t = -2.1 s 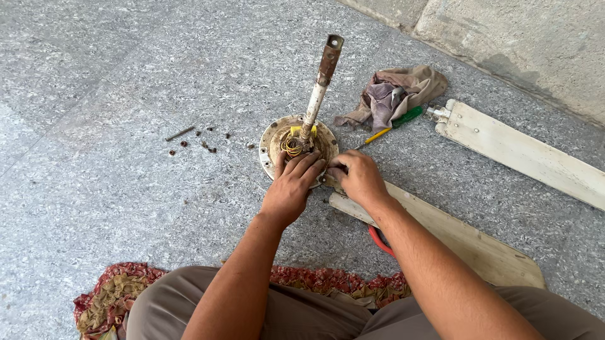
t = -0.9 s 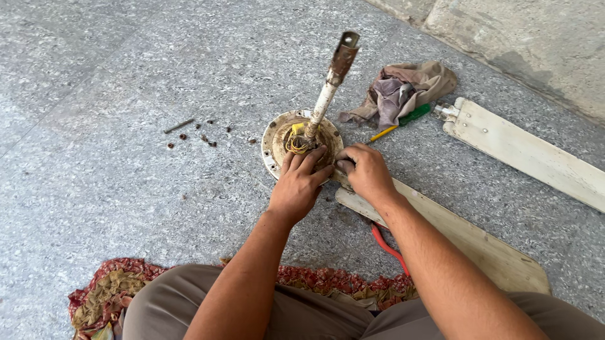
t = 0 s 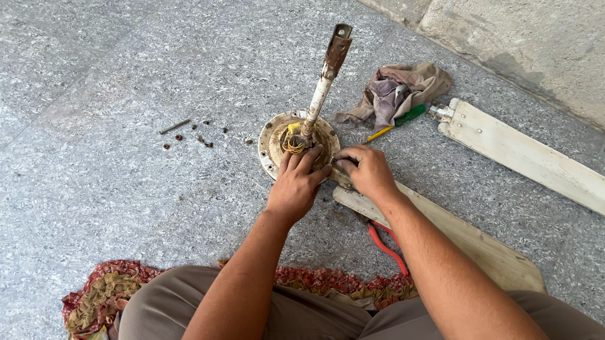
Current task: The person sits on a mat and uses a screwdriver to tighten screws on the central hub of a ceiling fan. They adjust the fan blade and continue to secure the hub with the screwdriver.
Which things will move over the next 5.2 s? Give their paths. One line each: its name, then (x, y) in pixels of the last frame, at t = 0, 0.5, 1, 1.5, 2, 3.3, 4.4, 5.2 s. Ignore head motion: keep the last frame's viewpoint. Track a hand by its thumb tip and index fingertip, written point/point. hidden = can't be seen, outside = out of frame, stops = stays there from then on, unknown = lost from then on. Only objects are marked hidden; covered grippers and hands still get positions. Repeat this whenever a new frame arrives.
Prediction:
right hand: (338, 162)/(337, 157) (352, 156)/(357, 151) (351, 159)/(357, 155) (349, 161)/(354, 157) (349, 160)/(354, 155) (337, 167)/(338, 161) stops

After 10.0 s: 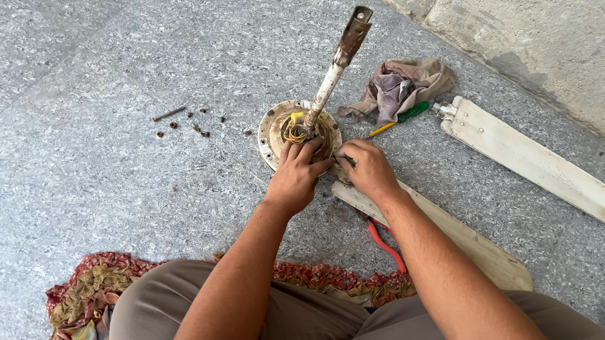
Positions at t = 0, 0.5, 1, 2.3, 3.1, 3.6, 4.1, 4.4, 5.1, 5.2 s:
green and yellow screwdriver: (397, 120) (397, 120) (397, 120) (397, 120) (400, 127) (408, 133) (410, 130) (388, 122) (359, 154) (359, 154)
right hand: (339, 160)/(340, 157) (339, 160)/(340, 157) (340, 164)/(338, 157) (370, 143)/(365, 132) (377, 146)/(371, 139) (381, 151)/(374, 142) (392, 143)/(390, 134) (381, 126)/(385, 120) (341, 163)/(339, 152) (340, 163)/(339, 150)

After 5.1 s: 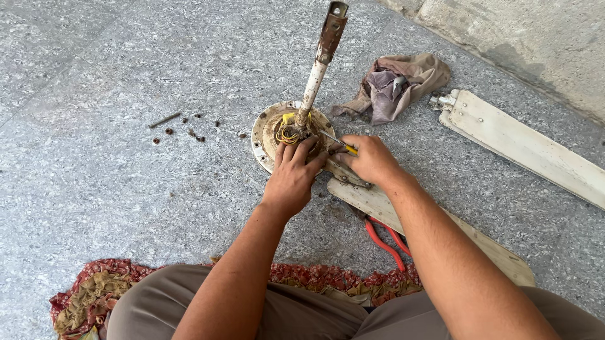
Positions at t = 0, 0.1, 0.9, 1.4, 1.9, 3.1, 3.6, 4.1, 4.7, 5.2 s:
right hand: (337, 160)/(335, 150) (337, 160)/(335, 147) (337, 162)/(338, 153) (336, 157)/(341, 150) (337, 159)/(337, 152) (336, 148)/(338, 144) (356, 158)/(353, 142) (355, 159)/(350, 142) (331, 148)/(338, 142) (331, 152)/(333, 146)

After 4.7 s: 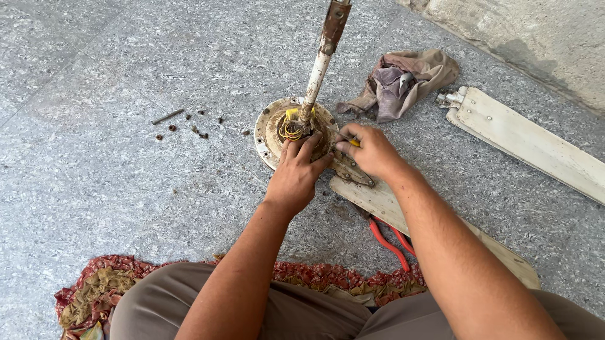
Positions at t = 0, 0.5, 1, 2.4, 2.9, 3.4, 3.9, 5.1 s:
green and yellow screwdriver: (356, 144) (355, 143) (354, 144) (365, 130) (374, 152) (377, 131) (375, 128) (392, 104)
right hand: (337, 146)/(343, 141) (336, 151)/(338, 145) (336, 150)/(336, 142) (358, 131)/(360, 129) (374, 161)/(367, 142) (381, 141)/(380, 118) (386, 138)/(358, 110) (385, 101)/(376, 113)

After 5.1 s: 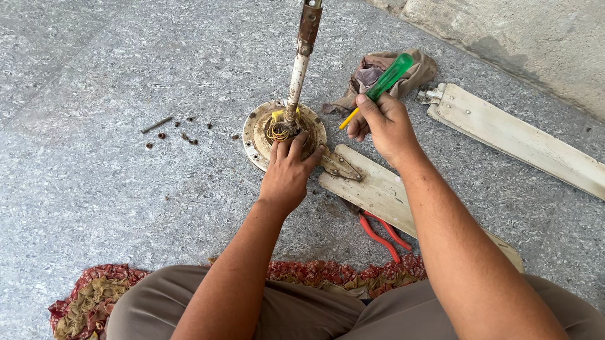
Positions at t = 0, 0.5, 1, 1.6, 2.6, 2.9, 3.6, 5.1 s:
green and yellow screwdriver: (369, 98) (367, 100) (366, 100) (360, 102) (362, 102) (362, 102) (362, 102) (349, 111)
right hand: (362, 96)/(354, 108) (357, 99)/(350, 109) (356, 100)/(350, 111) (350, 106)/(344, 112) (353, 104)/(348, 111) (352, 104)/(347, 112) (352, 103)/(347, 112) (332, 115)/(344, 116)

